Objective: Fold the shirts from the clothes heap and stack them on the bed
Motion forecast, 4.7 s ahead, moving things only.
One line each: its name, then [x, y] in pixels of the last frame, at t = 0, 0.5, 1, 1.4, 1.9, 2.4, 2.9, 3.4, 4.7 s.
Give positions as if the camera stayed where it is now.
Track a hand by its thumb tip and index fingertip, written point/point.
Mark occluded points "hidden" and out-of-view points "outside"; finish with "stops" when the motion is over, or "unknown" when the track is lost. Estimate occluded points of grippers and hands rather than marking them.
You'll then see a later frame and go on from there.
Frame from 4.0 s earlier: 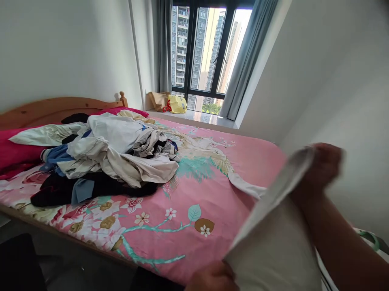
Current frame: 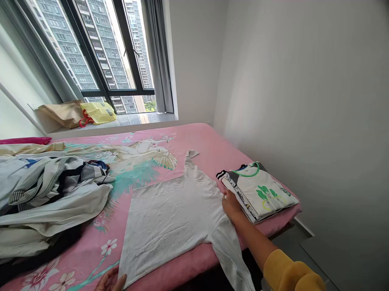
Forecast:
light grey long-sleeved shirt: [176, 220] [175, 219] [176, 222] [175, 220] [174, 211] [171, 210] [172, 210] [170, 207] [180, 212]
right hand: [225, 197]/[224, 192] [211, 199]/[214, 190] [203, 197]/[207, 187] [203, 199]/[207, 188] [203, 197]/[206, 186] [185, 191]/[182, 185] [185, 171]/[188, 174] [182, 186]/[184, 179] [201, 194]/[206, 184]

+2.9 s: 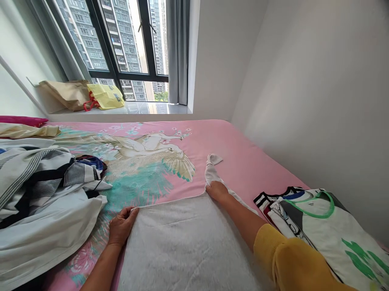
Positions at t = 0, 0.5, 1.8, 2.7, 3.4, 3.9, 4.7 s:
light grey long-sleeved shirt: [188, 247] [187, 245] [205, 259] [192, 267] [202, 278] [206, 285] [209, 274]
left hand: [137, 209]/[136, 208] [136, 206]/[135, 206] [184, 256]/[184, 229] [235, 271]/[225, 240] outside outside outside
right hand: [207, 184]/[211, 188] [207, 211]/[207, 197] [234, 227]/[239, 209] [235, 226]/[240, 208] [236, 236]/[239, 216] [279, 281]/[278, 251] outside

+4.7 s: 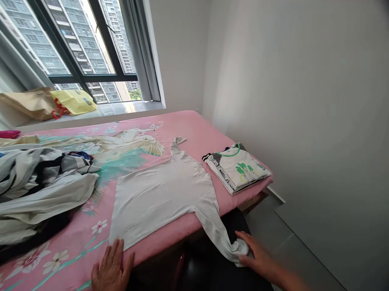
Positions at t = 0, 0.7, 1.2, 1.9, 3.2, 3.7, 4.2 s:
light grey long-sleeved shirt: [164, 192] [166, 194] [168, 196] [166, 202] [156, 205] [163, 208] [163, 202]
left hand: [127, 256]/[122, 240] [227, 271]/[235, 255] [220, 265]/[219, 246] outside outside outside outside
right hand: [239, 252]/[235, 232] [244, 280]/[233, 267] [240, 259]/[233, 241] [254, 284]/[245, 286] outside [258, 254]/[254, 262] [219, 224]/[220, 223]

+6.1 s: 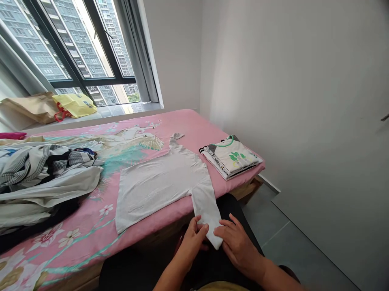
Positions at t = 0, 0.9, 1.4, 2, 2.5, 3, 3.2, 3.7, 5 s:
light grey long-sleeved shirt: [164, 184] [164, 181] [162, 182] [160, 180] [159, 172] [159, 174] [159, 173] [160, 174] [162, 173]
left hand: [207, 226]/[201, 216] [156, 227]/[157, 219] [127, 230]/[130, 222] [123, 228]/[124, 224] [122, 194]/[122, 197] [123, 196]/[122, 203] [120, 195]/[120, 200] [123, 200]/[117, 203] [117, 207]/[117, 210]
right hand: [227, 240]/[213, 235] [206, 208]/[198, 202] [205, 211]/[196, 198] [210, 192]/[204, 185] [187, 152]/[189, 147] [198, 166]/[200, 169] [198, 163]/[199, 168] [200, 168]/[201, 170] [202, 171]/[205, 176]

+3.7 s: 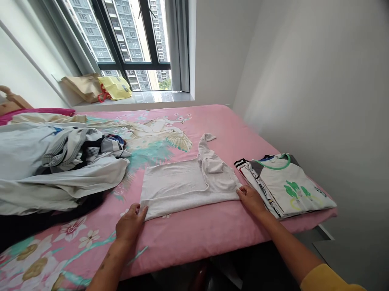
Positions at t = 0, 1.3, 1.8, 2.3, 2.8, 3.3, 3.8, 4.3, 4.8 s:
left hand: [146, 207]/[140, 206] [139, 214]/[138, 216] [145, 205]/[144, 203] [147, 207]/[145, 210] [147, 210]/[144, 202] [196, 223]/[194, 203] [172, 213]/[164, 199] [158, 212]/[151, 200] [202, 165]/[202, 164]
right hand: [239, 190]/[239, 191] [243, 194]/[243, 200] [240, 194]/[244, 202] unknown

